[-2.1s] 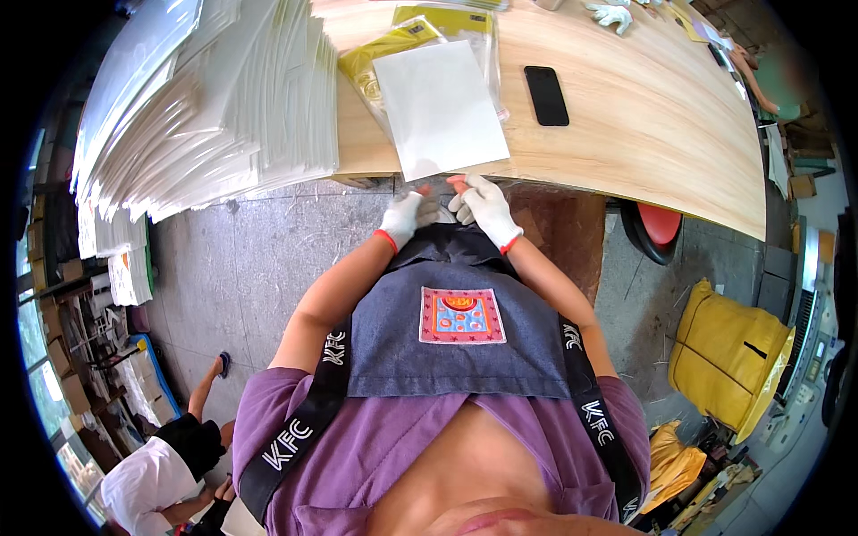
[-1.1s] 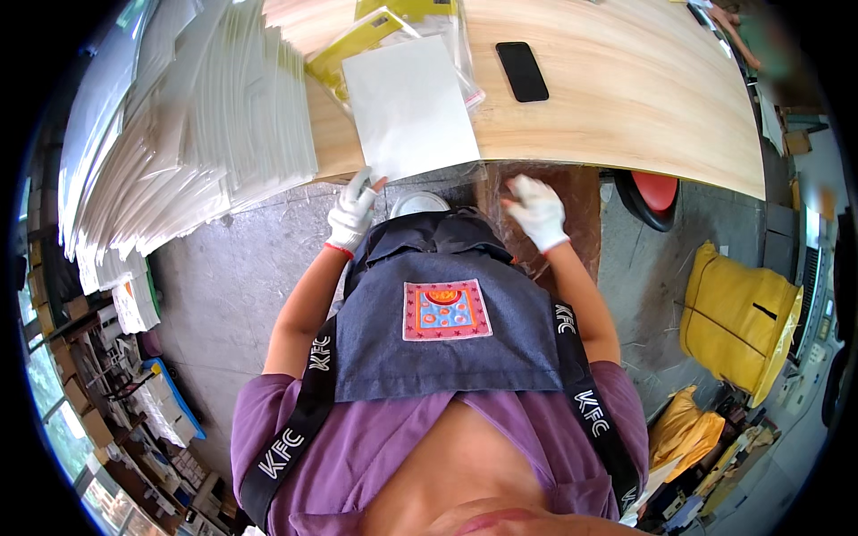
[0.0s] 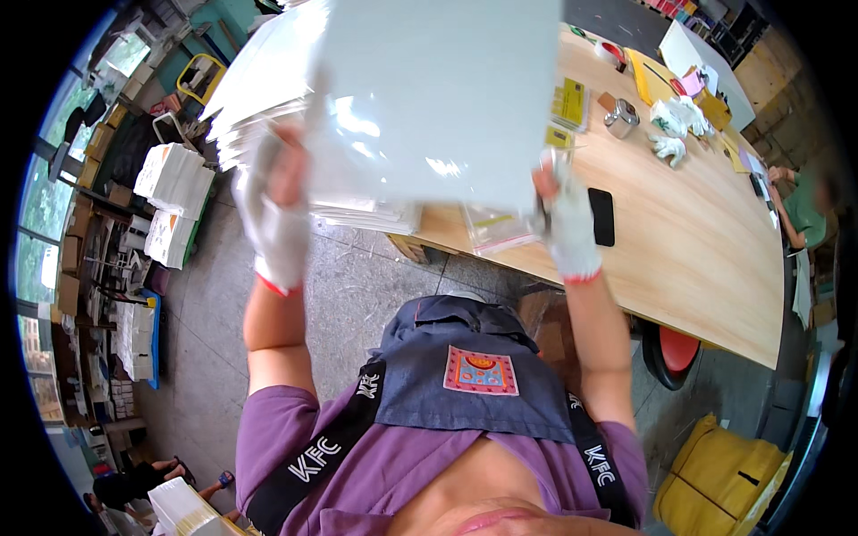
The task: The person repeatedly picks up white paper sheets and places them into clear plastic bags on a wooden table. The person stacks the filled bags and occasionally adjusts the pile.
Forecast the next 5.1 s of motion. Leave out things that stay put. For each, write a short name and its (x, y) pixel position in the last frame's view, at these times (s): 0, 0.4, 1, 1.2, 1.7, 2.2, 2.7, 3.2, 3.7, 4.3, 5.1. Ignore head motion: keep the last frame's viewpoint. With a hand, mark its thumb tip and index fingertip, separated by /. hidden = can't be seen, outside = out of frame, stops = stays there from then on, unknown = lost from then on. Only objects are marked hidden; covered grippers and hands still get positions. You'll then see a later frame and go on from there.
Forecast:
white sheet in clear plastic bag: (436, 94) (324, 51) (301, 51) stops
small bunch of clear bags with yellow print: (499, 221) (499, 221) (499, 221) (499, 221) (509, 187) (529, 181) (518, 165) (510, 166) (510, 168) (509, 169) (528, 159)
thin clear adhesive backing strip: hidden hidden hidden (558, 310) (589, 389) hidden hidden hidden hidden hidden hidden
left hand: (292, 152)/(297, 129) (221, 112)/(227, 89) (435, 284)/(447, 270) (491, 244)/(502, 228) (539, 172)/(535, 155) (523, 140)/(526, 136) (466, 232)/(475, 225) (454, 210)/(437, 195) (461, 223)/(448, 197) (461, 209)/(448, 184) (470, 181)/(456, 163)
right hand: (536, 166)/(528, 179) (410, 57)/(407, 76) (562, 291)/(572, 282) (568, 329)/(573, 328) (609, 373)/(619, 359) (625, 274)/(616, 259) (555, 183)/(554, 176) (518, 183)/(529, 179) (514, 179)/(523, 175) (517, 181)/(527, 188) (543, 178)/(543, 179)

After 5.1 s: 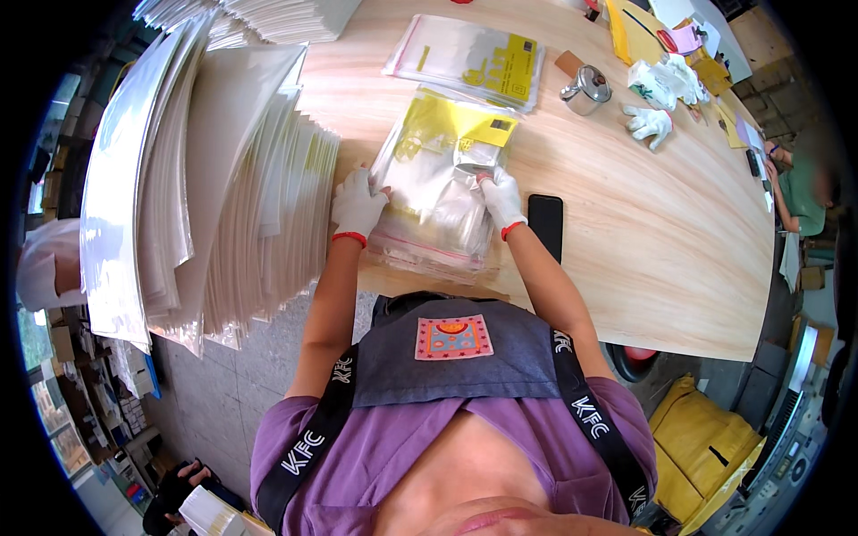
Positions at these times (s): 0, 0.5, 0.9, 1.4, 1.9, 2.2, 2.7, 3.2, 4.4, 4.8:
small bunch of clear bags with yellow print: (440, 181) (443, 180) (438, 212) (435, 208) (442, 186) (453, 155) (458, 142) (455, 70) (468, 65) (459, 72)
pile of clear bags with yellow print: (440, 190) (442, 186) (444, 217) (441, 212) (442, 191) (453, 160) (448, 145) (450, 77) hidden hidden
left hand: (385, 194)/(367, 173) (391, 189)/(375, 165) (394, 222)/(374, 191) (397, 237)/(387, 203) (423, 286)/(423, 231) (390, 216)/(400, 189) (366, 162)/(369, 162) (372, 90)/(378, 85) (406, 74)/(384, 73) (398, 80)/(393, 81)
right hand: (479, 175)/(481, 172) (487, 122)/(505, 109) (481, 146)/(497, 131) (480, 219)/(484, 216) (473, 190)/(465, 186) (488, 154)/(470, 156) (563, 127)/(523, 123) (524, 120)/(525, 120) (523, 98)/(540, 105) (520, 95)/(533, 98)

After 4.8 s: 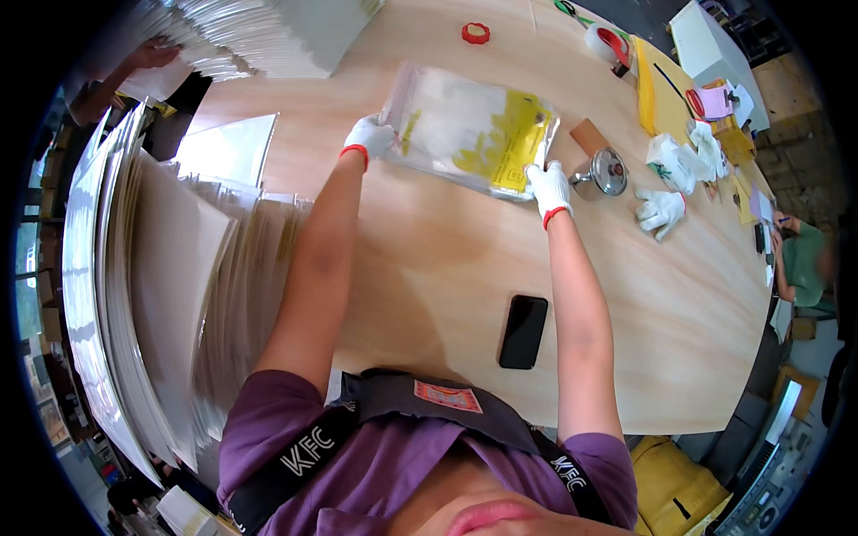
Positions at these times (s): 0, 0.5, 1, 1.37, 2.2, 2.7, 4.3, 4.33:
small bunch of clear bags with yellow print: (468, 131) (451, 164) (435, 252) (421, 268) stops
flat stack of clear bags with yellow print: (468, 137) (447, 179) (428, 277) (415, 286) (418, 276) stops
left hand: (399, 130)/(395, 128) (383, 192)/(384, 185) (377, 318)/(377, 311) (371, 341)/(378, 328) (362, 315)/(346, 292) (353, 330)/(345, 320) (458, 309)/(468, 290) (476, 296)/(486, 278)
right hand: (532, 168)/(546, 169) (515, 200)/(518, 195) (533, 207)/(497, 210) (474, 246)/(495, 230) (504, 295)/(527, 264) (525, 280)/(535, 252) (533, 312)/(539, 295) (537, 315)/(542, 300)

